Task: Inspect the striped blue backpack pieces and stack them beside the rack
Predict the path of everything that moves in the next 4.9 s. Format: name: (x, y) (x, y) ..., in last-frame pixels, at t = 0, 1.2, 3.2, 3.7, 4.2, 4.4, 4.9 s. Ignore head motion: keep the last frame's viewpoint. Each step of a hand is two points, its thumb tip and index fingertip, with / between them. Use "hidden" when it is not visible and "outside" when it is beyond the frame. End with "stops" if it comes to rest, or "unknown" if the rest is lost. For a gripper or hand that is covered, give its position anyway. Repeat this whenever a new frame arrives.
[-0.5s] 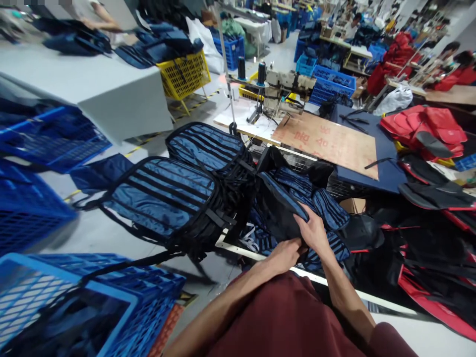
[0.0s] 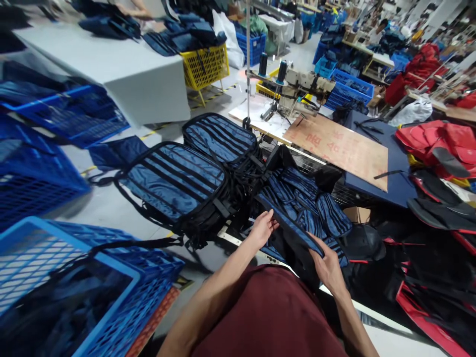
striped blue backpack piece: (292, 238) (335, 246) (295, 218) (302, 241) (320, 239) (298, 232) (306, 238)
right hand: (310, 244)/(305, 233) (377, 234)/(373, 243) (342, 220)/(345, 221) (340, 235)/(334, 217) (406, 220)/(395, 206) (379, 234)/(370, 219) (360, 243)/(352, 231)

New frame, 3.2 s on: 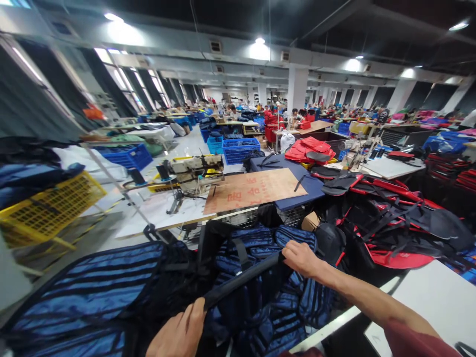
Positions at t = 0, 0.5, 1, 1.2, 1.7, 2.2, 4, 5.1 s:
striped blue backpack piece: (249, 296) (239, 336) (243, 322) outside outside hidden outside outside
striped blue backpack piece: hidden hidden hidden hidden hidden hidden (248, 288) (244, 315)
left hand: (197, 308)/(199, 301) (239, 320)/(238, 316) (193, 355)/(197, 353) (140, 348)/(145, 335) outside outside outside (238, 297)/(242, 303)
right hand: (278, 259)/(281, 257) (275, 281)/(258, 271) (301, 226)/(295, 218) (295, 251)/(288, 242) (297, 267)/(290, 261) (226, 271)/(233, 263) (258, 281)/(260, 284) (271, 332)/(270, 333)

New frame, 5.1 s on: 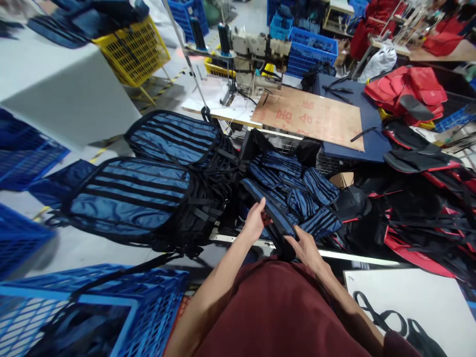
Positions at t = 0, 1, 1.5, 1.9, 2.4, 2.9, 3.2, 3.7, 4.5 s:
striped blue backpack piece: (269, 213) (284, 194) (341, 204) (273, 203) (298, 215) (268, 221) (275, 214) (272, 225) (305, 230)
left hand: (268, 200)/(268, 204) (301, 213)/(294, 209) (240, 199)/(229, 186) (301, 188)/(288, 181) (310, 222)/(301, 221) (224, 204)/(235, 201) (239, 208)/(246, 203) (232, 208)/(252, 197) (249, 244)/(248, 236)
right hand: (286, 235)/(284, 234) (299, 209)/(297, 197) (360, 196)/(349, 199) (281, 233)/(282, 220) (310, 226)/(304, 195) (301, 252)/(307, 237) (314, 196)/(313, 200) (313, 206)/(301, 198) (360, 179)/(349, 174)

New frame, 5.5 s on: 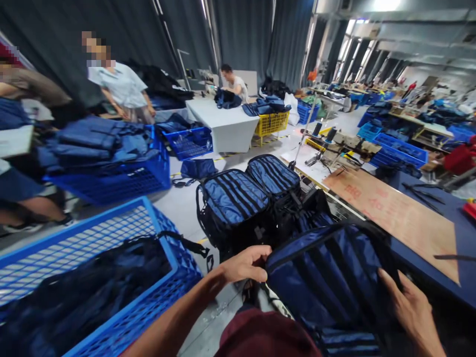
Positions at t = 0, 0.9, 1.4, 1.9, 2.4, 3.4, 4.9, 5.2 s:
striped blue backpack piece: (335, 283) (228, 200) (233, 197) stops
striped blue backpack piece: hidden hidden hidden (300, 257) (303, 264) (347, 288) (383, 313) (320, 268)
left hand: (266, 281)/(268, 268) (248, 212)/(247, 202) (248, 219)/(247, 210) (252, 227)/(257, 213) (257, 307)/(272, 288) (319, 284)/(308, 288) (303, 243)/(296, 237) (338, 243)/(327, 240)
right hand: (381, 272)/(377, 270) (253, 211)/(255, 203) (251, 220)/(255, 210) (297, 266)/(300, 269) (308, 278)/(314, 277) (381, 286)/(380, 273) (379, 301)/(376, 301) (315, 313)/(319, 320)

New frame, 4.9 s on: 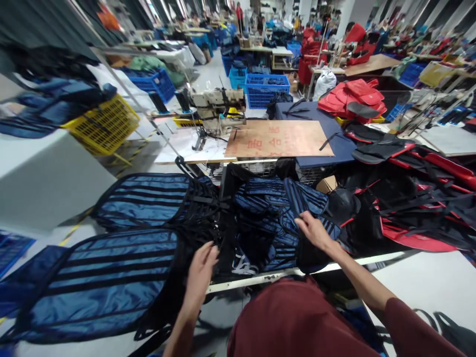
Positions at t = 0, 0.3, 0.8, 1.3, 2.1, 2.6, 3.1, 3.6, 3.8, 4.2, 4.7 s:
striped blue backpack piece: (305, 223) (252, 243) (253, 252) (243, 270) (244, 280) (284, 266) (260, 272) (252, 272) (250, 273) (266, 253) (119, 268)
left hand: (218, 246)/(214, 243) (241, 219)/(236, 221) (262, 279)/(260, 273) (198, 276)/(204, 273) (242, 277)/(242, 268) (241, 315)/(236, 315) (223, 284)/(236, 284) (223, 281)/(227, 278) (218, 272)/(218, 270) (221, 310)/(226, 301) outside
right hand: (298, 221)/(299, 221) (273, 272)/(278, 272) (275, 258)/(271, 247) (278, 274)/(280, 265) (259, 273)/(250, 265) (324, 215)/(320, 214) (303, 268)/(301, 260) (285, 266)/(276, 259) (288, 265)/(279, 258) (296, 222)/(294, 220) (127, 227)/(152, 232)

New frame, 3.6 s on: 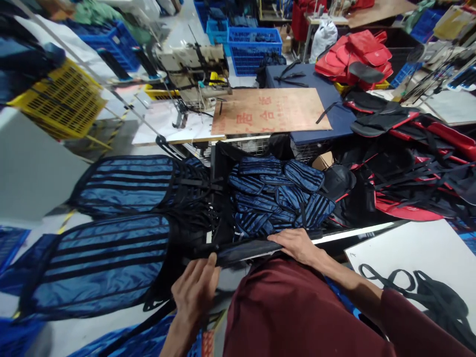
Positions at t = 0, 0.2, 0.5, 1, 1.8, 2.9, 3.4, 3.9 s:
striped blue backpack piece: (245, 252) (243, 253) (259, 234) (107, 257) (95, 271) stops
striped blue backpack piece: hidden hidden hidden hidden hidden (248, 206) (264, 232) (256, 219)
left hand: (214, 264)/(218, 261) (208, 256)/(208, 254) (213, 292)/(219, 282) outside (138, 250)/(124, 249) (222, 217)/(227, 219) (243, 219)/(247, 221) (248, 216)/(258, 218)
right hand: (278, 245)/(268, 239) (280, 244)/(271, 238) (287, 202)/(286, 200) (86, 220)/(124, 223) unknown

